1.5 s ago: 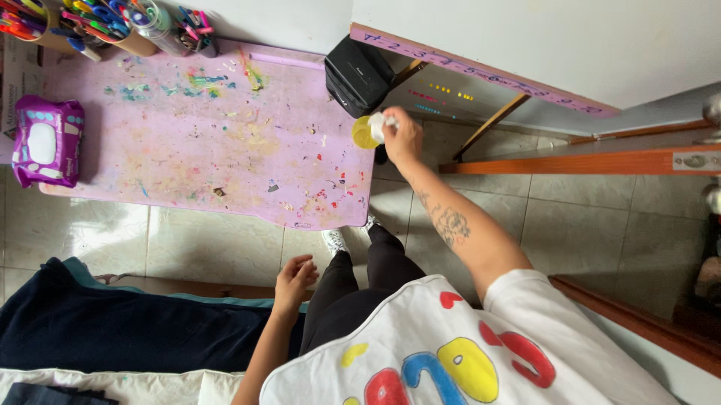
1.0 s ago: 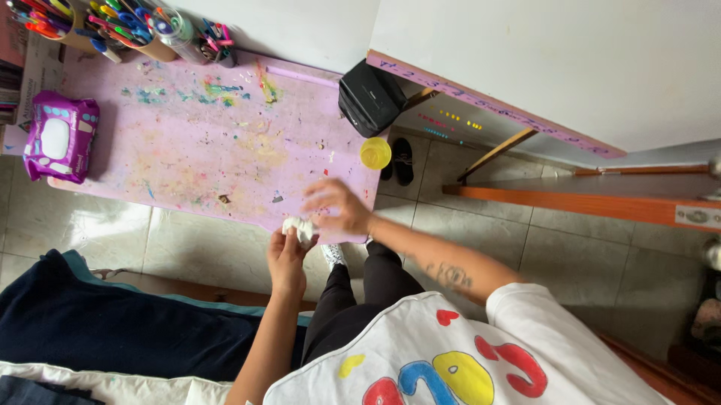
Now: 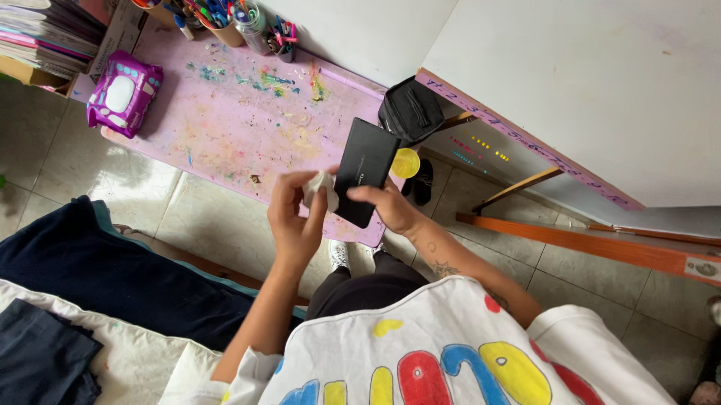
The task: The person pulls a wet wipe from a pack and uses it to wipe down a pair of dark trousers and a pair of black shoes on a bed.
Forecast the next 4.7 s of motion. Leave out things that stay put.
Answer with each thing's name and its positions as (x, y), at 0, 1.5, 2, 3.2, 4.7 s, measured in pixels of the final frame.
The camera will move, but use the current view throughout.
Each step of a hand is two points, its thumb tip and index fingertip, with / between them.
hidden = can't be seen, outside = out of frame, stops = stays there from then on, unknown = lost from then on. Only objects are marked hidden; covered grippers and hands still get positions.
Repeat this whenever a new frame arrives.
purple wet wipe pack: (124, 94) (124, 94) (124, 94) (124, 94) (91, 85)
flat black case: (365, 172) (370, 200) (392, 186) (406, 106) (340, 83)
crumpled used wipe: (321, 189) hidden hidden (231, 283) hidden
left hand: (320, 186)/(314, 173) (380, 256)/(396, 247) (385, 262)/(393, 253) (229, 278)/(228, 273) outside
right hand: (359, 186)/(335, 170) (405, 169)/(353, 189) (411, 160)/(380, 173) (398, 120)/(407, 104) (92, 87)/(123, 71)

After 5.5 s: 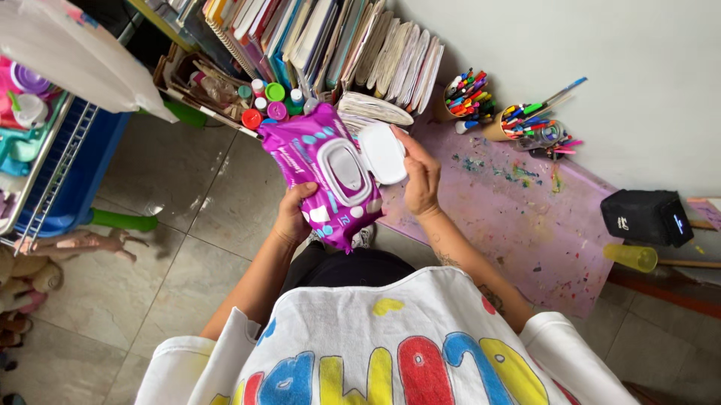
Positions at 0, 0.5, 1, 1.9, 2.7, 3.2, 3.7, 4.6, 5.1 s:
purple wet wipe pack: (323, 174) (317, 178) (339, 189) (330, 168) (378, 151) (402, 59) (407, 39) (404, 43) (400, 51)
left hand: (315, 186)/(328, 171) (307, 199)/(324, 176) (316, 202)/(333, 188) (334, 200)/(335, 183) (369, 165)/(371, 156) (386, 63)/(379, 46) (401, 60)/(409, 44) (393, 58)/(406, 44) (404, 53)/(405, 36)
right hand: (392, 160)/(391, 127) (352, 197)/(355, 162) (358, 144)/(367, 142) (362, 174)/(366, 168) (408, 151)/(409, 150) (411, 69)/(417, 72) (417, 54)/(424, 54) (408, 54)/(414, 53) (412, 66)/(414, 62)

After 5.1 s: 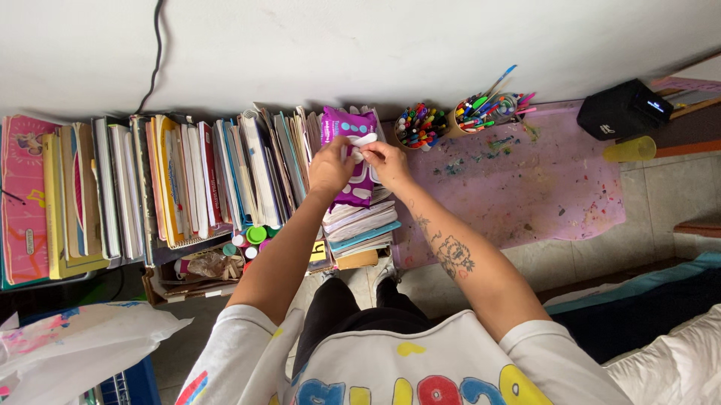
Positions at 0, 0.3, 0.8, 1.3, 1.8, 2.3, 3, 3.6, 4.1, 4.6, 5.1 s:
white wet wipe: hidden hidden hidden hidden hidden hidden (355, 140) (360, 151) (371, 133) (398, 165) (503, 241)
left hand: (354, 157)/(345, 142) (348, 155)/(337, 158) (343, 168)/(342, 178) (350, 172)/(343, 171) (350, 170)/(349, 154) (350, 168)/(352, 154) (348, 170)/(349, 150) (359, 164)/(352, 155) (359, 127)/(357, 127) (392, 194)/(390, 186) (497, 254)/(496, 251)
right hand: (364, 154)/(363, 149) (356, 157)/(359, 154) (357, 164)/(355, 162) (358, 160)/(358, 158) (354, 160)/(356, 157) (360, 152)/(361, 150) (355, 155)/(364, 158) (367, 165)/(376, 151) (379, 142)/(383, 131) (412, 166)/(412, 148) (509, 259)/(517, 237)

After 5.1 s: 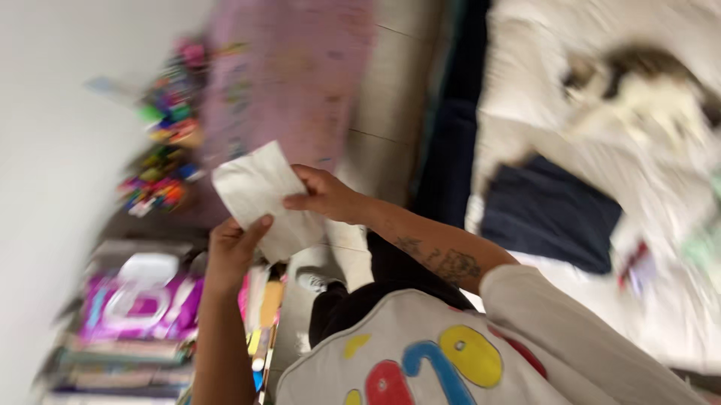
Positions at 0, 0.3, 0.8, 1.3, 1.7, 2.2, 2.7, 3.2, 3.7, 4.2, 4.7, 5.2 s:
purple wet wipe pack: (137, 306) (137, 306) (137, 306) (137, 306) (137, 306) (137, 306) (150, 283) (152, 283) (152, 287) (149, 285) (159, 286) (147, 286)
crumpled used wipe: hidden (395, 196) (384, 192) (373, 188) (365, 185) (226, 339) hidden hidden hidden hidden hidden hidden
white wet wipe: (266, 200) (446, 145) (535, 134) (518, 144) hidden hidden hidden hidden hidden hidden hidden hidden
white wet wipe: hidden hidden hidden hidden hidden hidden hidden (143, 263) (142, 259) (152, 268) (94, 277) (205, 253)
left hand: (269, 219)/(274, 211) (413, 172)/(414, 167) (468, 177)/(463, 175) (442, 174)/(435, 174) (354, 166)/(356, 160) (203, 325)/(197, 313) (177, 294)/(155, 290) (187, 302)/(174, 301) (177, 306)/(151, 293) (180, 300)/(155, 284) (184, 293)/(179, 286) (181, 299)/(168, 280)
right hand: (289, 202)/(277, 177) (460, 155)/(458, 140) (535, 142)/(541, 143) (515, 151)/(519, 161) (386, 159)/(380, 153) (181, 270)/(165, 272) (168, 264)/(170, 263) (171, 266)/(171, 264) (162, 270)/(163, 264) (162, 271)/(165, 262) (96, 240)/(89, 245) (183, 251)/(168, 238)

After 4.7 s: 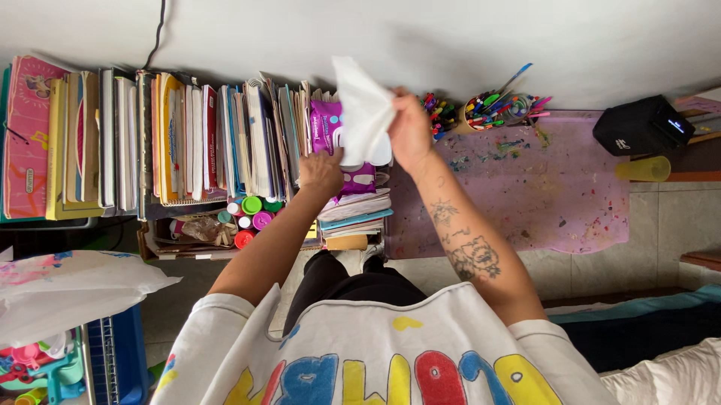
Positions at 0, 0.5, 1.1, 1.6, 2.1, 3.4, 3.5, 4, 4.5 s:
crumpled used wipe: hidden hidden hidden hidden (337, 183) (282, 214) (289, 210) hidden hidden
white wet wipe: (363, 110) (380, 177) (370, 163) (380, 163) (362, 185) (333, 191) (335, 191) (326, 181) (360, 205)
left hand: (334, 168)/(334, 158) (332, 169)/(342, 150) (334, 161)/(332, 138) (380, 154)/(374, 162) (336, 145)/(341, 151) (284, 166)/(287, 171) (293, 163)/(295, 168) (309, 171)/(308, 165) (369, 199)/(356, 186)
right hand: (399, 105)/(392, 100) (380, 161)/(385, 142) (375, 147)/(364, 138) (392, 154)/(401, 138) (379, 175)/(375, 153) (381, 168)/(371, 167) (375, 176)/(375, 171) (347, 184)/(355, 168) (354, 213)/(356, 190)

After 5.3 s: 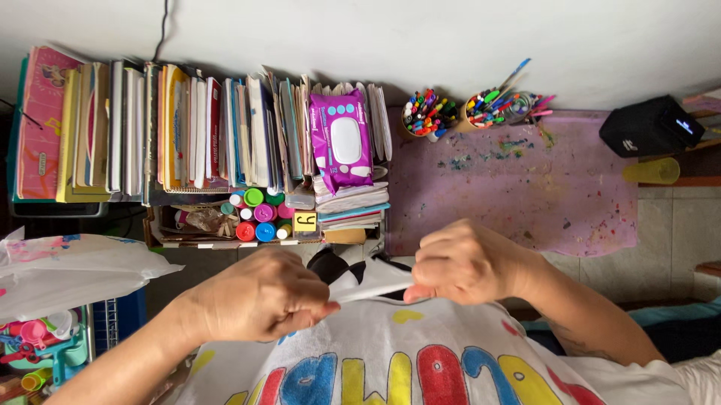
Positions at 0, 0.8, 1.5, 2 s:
crumpled used wipe: hidden (226, 219) (437, 217) (476, 206)
white wet wipe: (372, 283) (426, 153) (492, 233) (424, 206)
torn half of white wipe: hidden (249, 177) (422, 175) (451, 141)
left hand: (323, 316)/(326, 310) (226, 171)/(233, 191) (445, 192)/(433, 181) (417, 209)/(421, 189)
right hand: (409, 302)/(437, 278) (439, 145)/(445, 142) (505, 227)/(508, 226) (427, 210)/(426, 204)

